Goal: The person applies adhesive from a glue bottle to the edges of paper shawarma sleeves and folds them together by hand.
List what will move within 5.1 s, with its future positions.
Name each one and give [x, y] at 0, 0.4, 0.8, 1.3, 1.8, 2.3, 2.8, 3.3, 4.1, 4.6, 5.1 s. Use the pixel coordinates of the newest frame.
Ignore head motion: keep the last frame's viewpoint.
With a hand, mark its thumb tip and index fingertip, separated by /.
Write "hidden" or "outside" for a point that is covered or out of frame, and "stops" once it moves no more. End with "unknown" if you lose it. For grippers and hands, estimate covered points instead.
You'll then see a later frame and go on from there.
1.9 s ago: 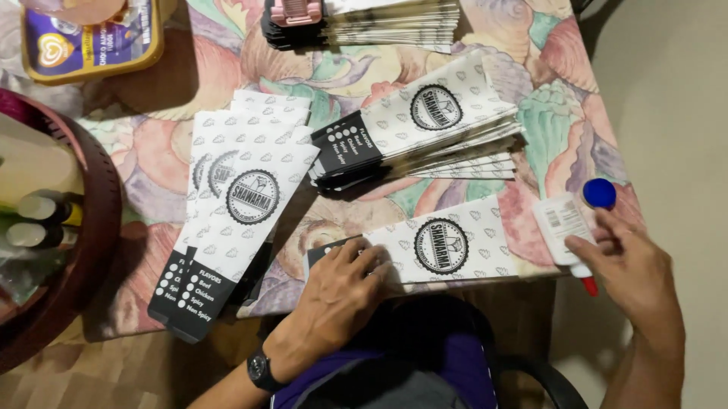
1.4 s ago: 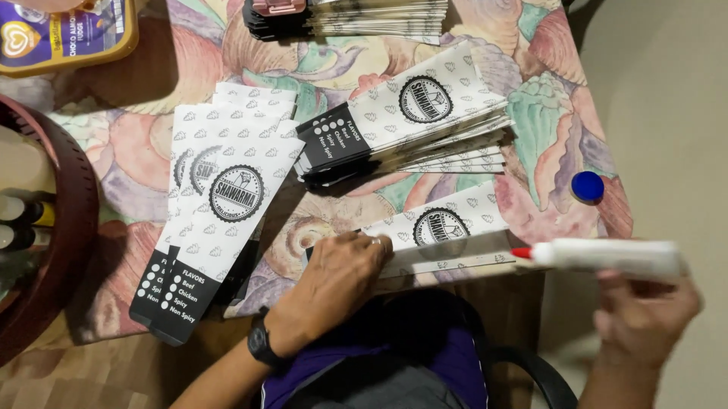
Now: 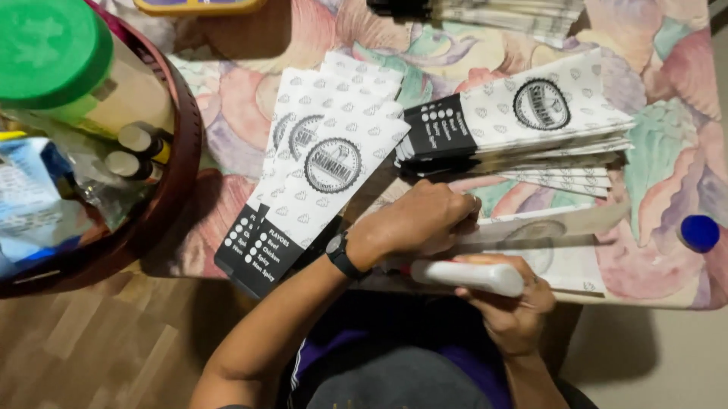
white glue bottle with red nozzle: [469, 276] [658, 280] [661, 252] [674, 269] [674, 269] [674, 269] [674, 269] outside [701, 302] [534, 268] [571, 293]
black and white paper shawarma sleeve: [506, 244] [502, 247] [502, 251] [499, 254] [456, 260] [307, 170] [316, 169] stops
black and white paper shawarma sleeve: [507, 114] [507, 114] [507, 114] [507, 114] [524, 122] [515, 235] [522, 232] [520, 236] [524, 235] [529, 226] [523, 236]
left hand: [456, 227]/[459, 226] [454, 264]/[459, 258] [436, 289]/[474, 270] [415, 308]/[413, 270] [391, 274]/[405, 253] [288, 174]/[277, 175] [453, 258]/[466, 231] [473, 251]/[485, 248] [476, 221]/[454, 227] [483, 221]/[461, 219] [474, 256]/[475, 246]
right hand: [454, 287]/[469, 265] [651, 291]/[674, 282] [643, 269]/[656, 248] [584, 308]/[603, 279] [548, 172]/[541, 142] [554, 277]/[557, 261] [679, 294]/[722, 268] [704, 327]/outside [679, 297]/outside [505, 278]/[525, 254] [564, 308]/[554, 259]

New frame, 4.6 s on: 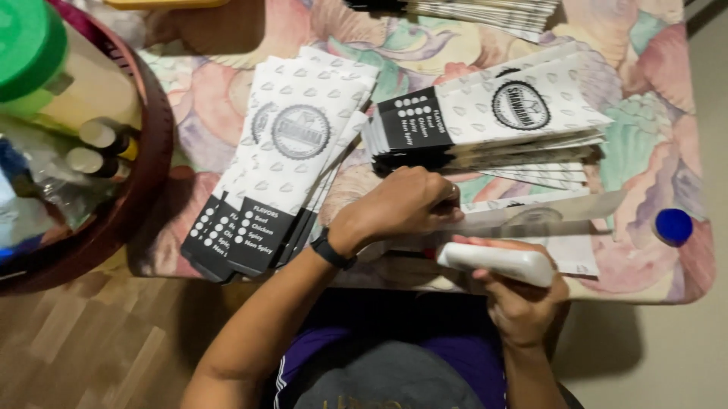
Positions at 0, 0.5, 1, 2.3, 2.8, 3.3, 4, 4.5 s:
white glue bottle with red nozzle: [495, 261] [531, 286] [625, 314] [652, 261] [705, 283] [639, 273] [530, 270] [494, 260]
black and white paper shawarma sleeve: [500, 222] [494, 231] [490, 231] [277, 173] stops
black and white paper shawarma sleeve: [488, 114] [488, 114] [488, 114] [480, 229] [478, 227] [484, 230] [487, 225] [489, 223]
left hand: [455, 217]/[433, 215] [444, 252]/[446, 242] [450, 282]/[460, 253] [412, 248]/[414, 230] [423, 252]/[432, 241] [431, 224]/[424, 228] [426, 218]/[422, 220] [426, 229]/[425, 229]
right hand: [472, 273]/[493, 249] [527, 301]/[522, 253] [640, 316]/[640, 288] [575, 252]/[571, 234] [694, 287]/outside [625, 274]/[668, 269] [523, 279]/[558, 267] [497, 271]/[517, 247]

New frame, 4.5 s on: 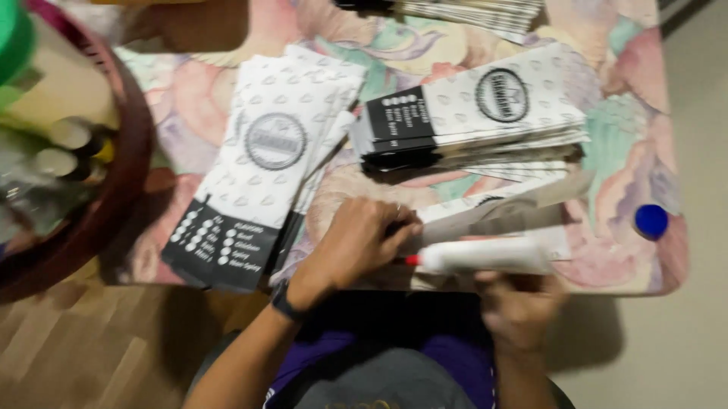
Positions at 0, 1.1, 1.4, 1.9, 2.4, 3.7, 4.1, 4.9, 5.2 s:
white glue bottle with red nozzle: [483, 257] [628, 242] stops
black and white paper shawarma sleeve: [478, 220] [468, 229] [467, 228] [467, 226] [466, 227] [425, 244] [426, 249] [263, 175] [265, 182]
black and white paper shawarma sleeve: [468, 103] [468, 103] [468, 103] [468, 103] [468, 103] [468, 103] [468, 103] [461, 224] [459, 226]
left hand: [416, 227]/[415, 227] [418, 263]/[424, 253] [421, 258]/[422, 254] [433, 263]/[435, 258] [428, 273]/[439, 252] [408, 256]/[401, 210] [433, 285]/[426, 261] [239, 187]/[219, 164] [349, 222]/[351, 215]
right hand: [486, 267]/[506, 243] [544, 264]/[537, 253] [543, 259]/[540, 251] [522, 249]/[536, 245] [481, 255]/[488, 190] [473, 266]/[492, 199] [523, 209]/[539, 174] [500, 254]/[485, 238] [616, 247]/[649, 223]

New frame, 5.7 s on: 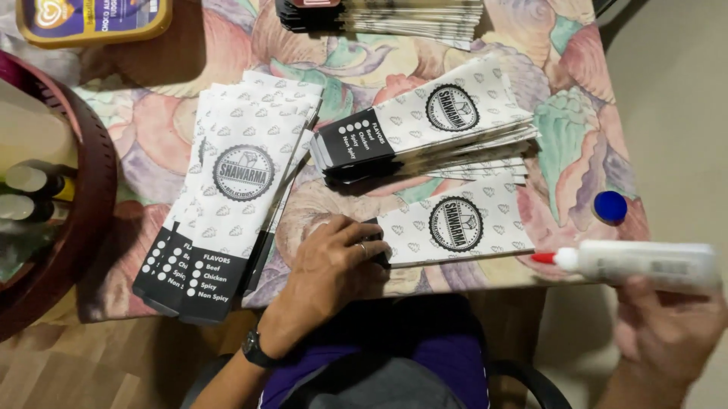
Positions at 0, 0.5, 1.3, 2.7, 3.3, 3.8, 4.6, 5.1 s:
white glue bottle with red nozzle: [637, 264] [579, 254] [463, 264] [580, 238] stops
black and white paper shawarma sleeve: [430, 229] [437, 229] [435, 225] [423, 232] [422, 231] [412, 233] [401, 235] [400, 239]
left hand: [386, 269]/[384, 246] [370, 240]/[368, 236] [370, 226]/[366, 228] [361, 275]/[361, 263] [361, 271]/[371, 265] [358, 270]/[361, 264] [396, 247]/[394, 227] [344, 249]/[333, 234]
right hand: [630, 273]/[660, 258] [569, 260]/[606, 250] [458, 275]/[485, 252] [504, 261]/[498, 251] [502, 258]/[499, 249] [424, 260]/[418, 237] [415, 262]/[413, 214] [421, 266]/[422, 211]

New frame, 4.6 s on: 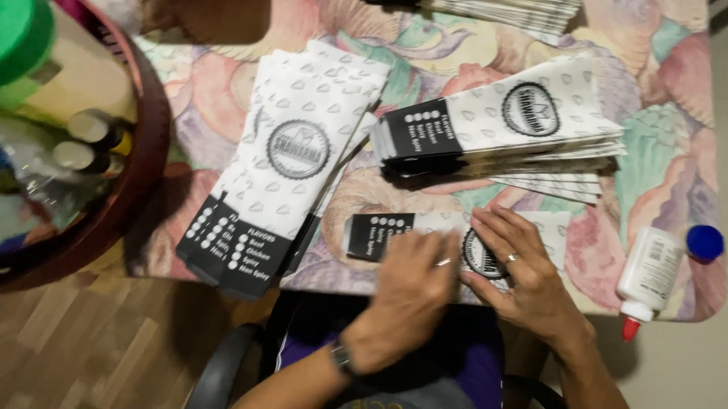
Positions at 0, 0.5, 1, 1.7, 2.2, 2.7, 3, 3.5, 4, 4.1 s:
left hand: [451, 255]/[452, 233] [390, 246]/[379, 228] [371, 259]/[363, 212] [364, 266]/[361, 215] [423, 283]/[436, 268] [423, 280]/[433, 271] [423, 280]/[433, 271] [438, 299]/[452, 281] [437, 297]/[448, 280] [434, 298]/[445, 279]
right hand: [464, 272]/[474, 222] [468, 276]/[483, 219] [476, 292]/[539, 211] [490, 340]/[541, 275] [547, 313]/[552, 297] [540, 302]/[542, 299] [542, 301]/[543, 299] [474, 325]/[500, 282] [530, 301]/[542, 262] [518, 290]/[534, 245]

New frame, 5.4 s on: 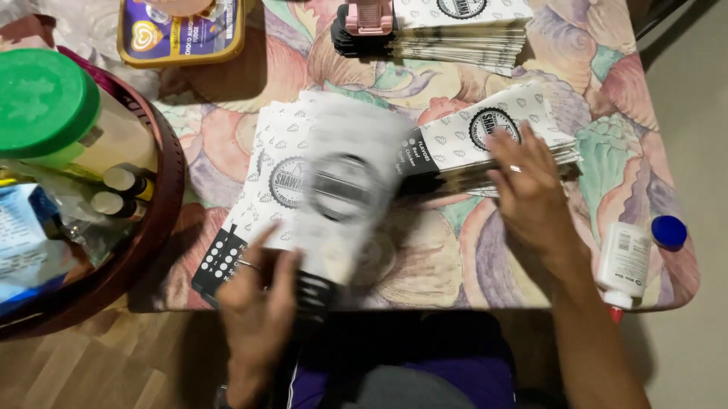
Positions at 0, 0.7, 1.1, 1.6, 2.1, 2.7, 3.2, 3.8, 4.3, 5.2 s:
white glue bottle with red nozzle: [623, 265] [616, 254] [655, 271] [682, 302] [653, 282] [525, 286] [454, 280] [630, 268] [657, 280] [618, 253]
black and white paper shawarma sleeve: [338, 210] [270, 217] stops
black and white paper shawarma sleeve: [468, 139] [470, 248] [470, 251] [473, 250] [477, 251] [470, 244] [471, 241] [469, 249] [473, 245] [471, 254]
left hand: [295, 257]/[278, 229] [432, 289]/[426, 266] [429, 286]/[428, 266] [421, 284]/[429, 272] [389, 267]/[407, 261] [413, 245]/[406, 246] [411, 243]/[398, 251] [429, 287]/[434, 273] [395, 284]/[421, 270] [423, 298]/[441, 282]
right hand: [492, 177]/[488, 143] [628, 273]/[648, 251] [645, 277]/[668, 262] [678, 306]/[725, 312] [646, 281]/[685, 287] [526, 293]/[553, 279] [478, 291]/[482, 265] [646, 263]/[665, 249] [654, 281]/[697, 281] [585, 276]/[590, 256]

